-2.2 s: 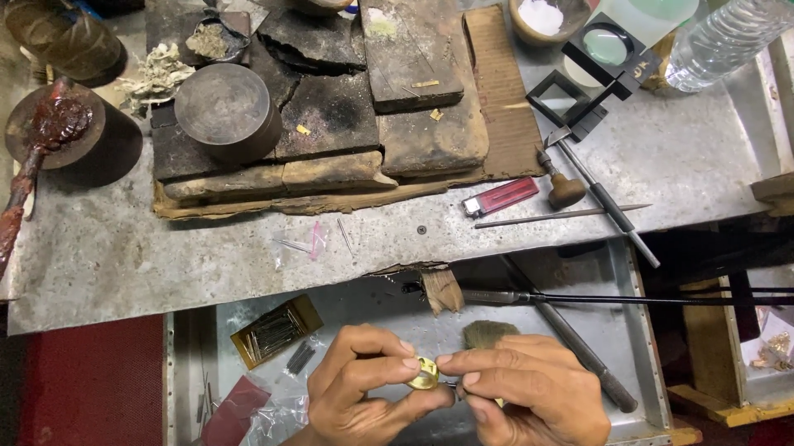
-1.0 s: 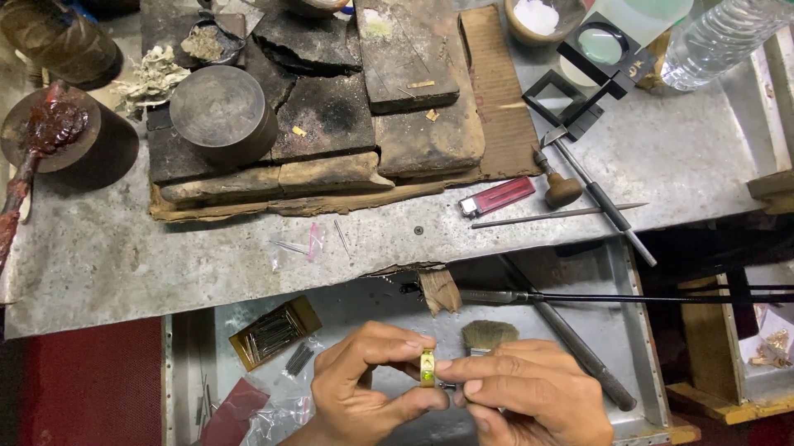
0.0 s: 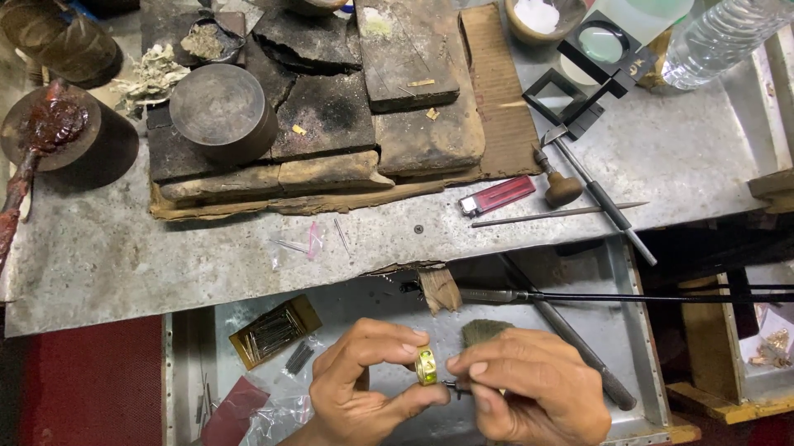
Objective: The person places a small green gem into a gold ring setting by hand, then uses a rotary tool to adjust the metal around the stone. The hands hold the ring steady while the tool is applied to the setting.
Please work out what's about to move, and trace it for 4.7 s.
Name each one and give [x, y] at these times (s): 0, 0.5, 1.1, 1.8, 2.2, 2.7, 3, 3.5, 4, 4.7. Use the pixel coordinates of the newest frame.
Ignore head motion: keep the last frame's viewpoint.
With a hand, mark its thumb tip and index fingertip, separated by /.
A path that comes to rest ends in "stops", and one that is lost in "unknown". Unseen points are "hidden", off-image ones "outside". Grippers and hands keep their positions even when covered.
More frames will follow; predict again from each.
gold ring: [426, 365] [425, 358] [417, 348] [393, 305] [396, 305] [398, 313] [403, 306] stops
silver rotary tool handpiece: [489, 296] [489, 296] [489, 296] [477, 280] [560, 336] [476, 354] [455, 344] [458, 333] stops
left hand: [449, 396]/[412, 351] [439, 387]/[421, 360] [431, 373]/[410, 342] [397, 317]/[392, 295] [406, 321]/[392, 301] [400, 318]/[398, 301] [401, 314]/[400, 298] [412, 319]/[399, 298] stops
right hand: [475, 385]/[472, 370] [463, 345]/[470, 347] [474, 240]/[467, 233] [479, 299]/[489, 277] [592, 342]/[575, 317] [441, 390]/[450, 338] [429, 359]/[447, 330] [435, 348]/[443, 325] [434, 354]/[452, 323] [431, 352]/[448, 321]

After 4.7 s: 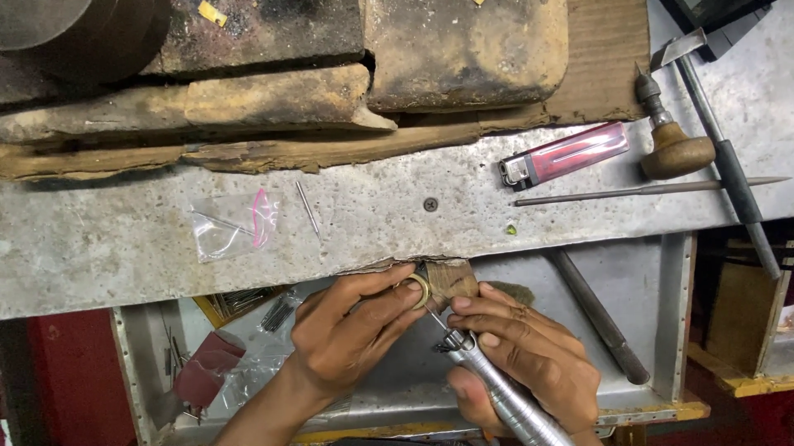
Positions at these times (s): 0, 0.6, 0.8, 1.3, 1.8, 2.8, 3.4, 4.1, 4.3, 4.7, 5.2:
silver rotary tool handpiece: [506, 393] [506, 391] [506, 390] [507, 392] [508, 393] [507, 393] [507, 393] [531, 398] [523, 396] [518, 392] [518, 390]
right hand: [450, 379]/[480, 338] [451, 377]/[478, 338] [449, 379]/[481, 342] [452, 381]/[482, 342] [449, 380]/[482, 342] [450, 382]/[480, 340] [448, 381]/[482, 345] [501, 353]/[489, 343] [466, 384]/[496, 341] [456, 378]/[490, 337] [454, 378]/[487, 336]

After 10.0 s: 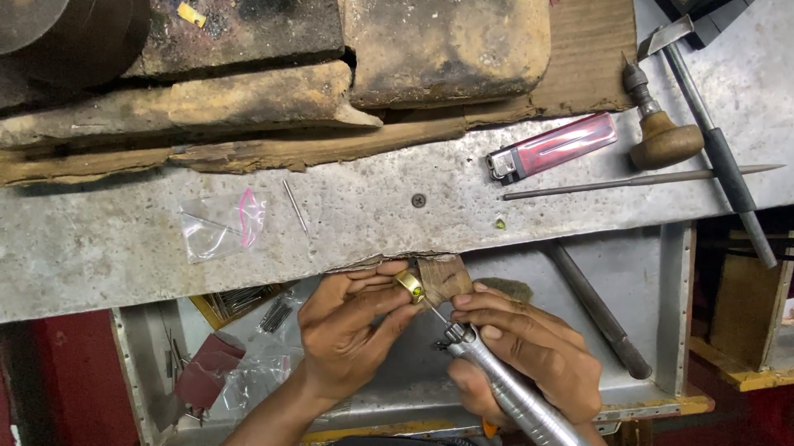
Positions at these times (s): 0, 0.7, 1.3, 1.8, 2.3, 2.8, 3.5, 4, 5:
silver rotary tool handpiece: [514, 387] [509, 386] [509, 384] [510, 385] [508, 384] [510, 385] [508, 385] [509, 385] [529, 383]
right hand: [450, 370]/[484, 332] [446, 372]/[475, 331] [445, 370]/[475, 332] [443, 370]/[477, 333] [442, 371]/[476, 330] [442, 374]/[476, 334] [441, 373]/[476, 335] [446, 370]/[478, 332] [476, 377]/[485, 321]

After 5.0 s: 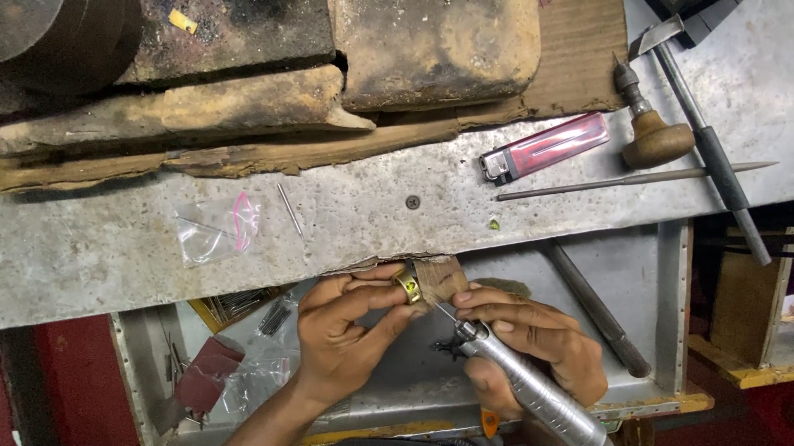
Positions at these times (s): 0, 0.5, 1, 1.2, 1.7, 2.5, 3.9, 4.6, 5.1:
gold ring: [409, 287] [409, 287] [393, 302] [390, 305] [407, 286] stops
silver rotary tool handpiece: [527, 382] [524, 383] [530, 387] [530, 386] [521, 391] [515, 390] stops
left hand: [412, 309]/[401, 291] [415, 309]/[404, 290] [409, 320]/[386, 278] [416, 310]/[386, 301] [417, 318]/[400, 280] [418, 307]/[405, 288] stops
right hand: [474, 377]/[482, 321] [469, 371]/[493, 323] [470, 372]/[494, 322] [469, 370]/[495, 326] [459, 383]/[499, 343] [450, 373]/[491, 339] [443, 370]/[483, 335] stops

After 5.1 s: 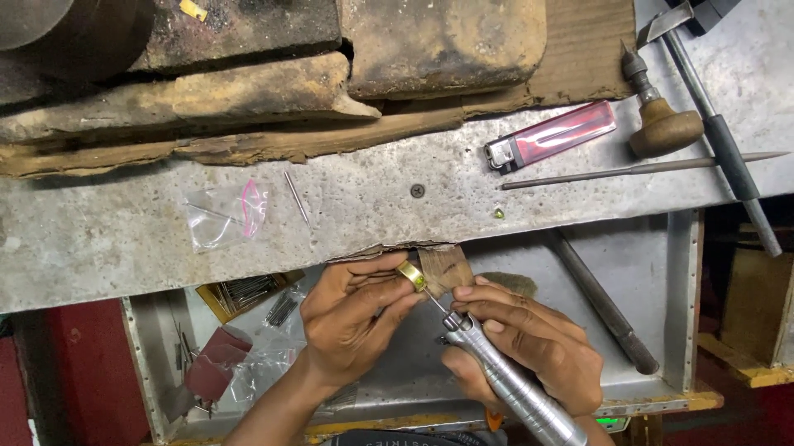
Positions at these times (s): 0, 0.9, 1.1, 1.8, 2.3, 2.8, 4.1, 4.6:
right hand: [441, 362]/[484, 325] [440, 360]/[474, 327] [437, 359]/[477, 322] [439, 360]/[481, 328] [439, 360]/[475, 320] [438, 359]/[481, 325] [438, 362]/[479, 324] [440, 362]/[505, 323]

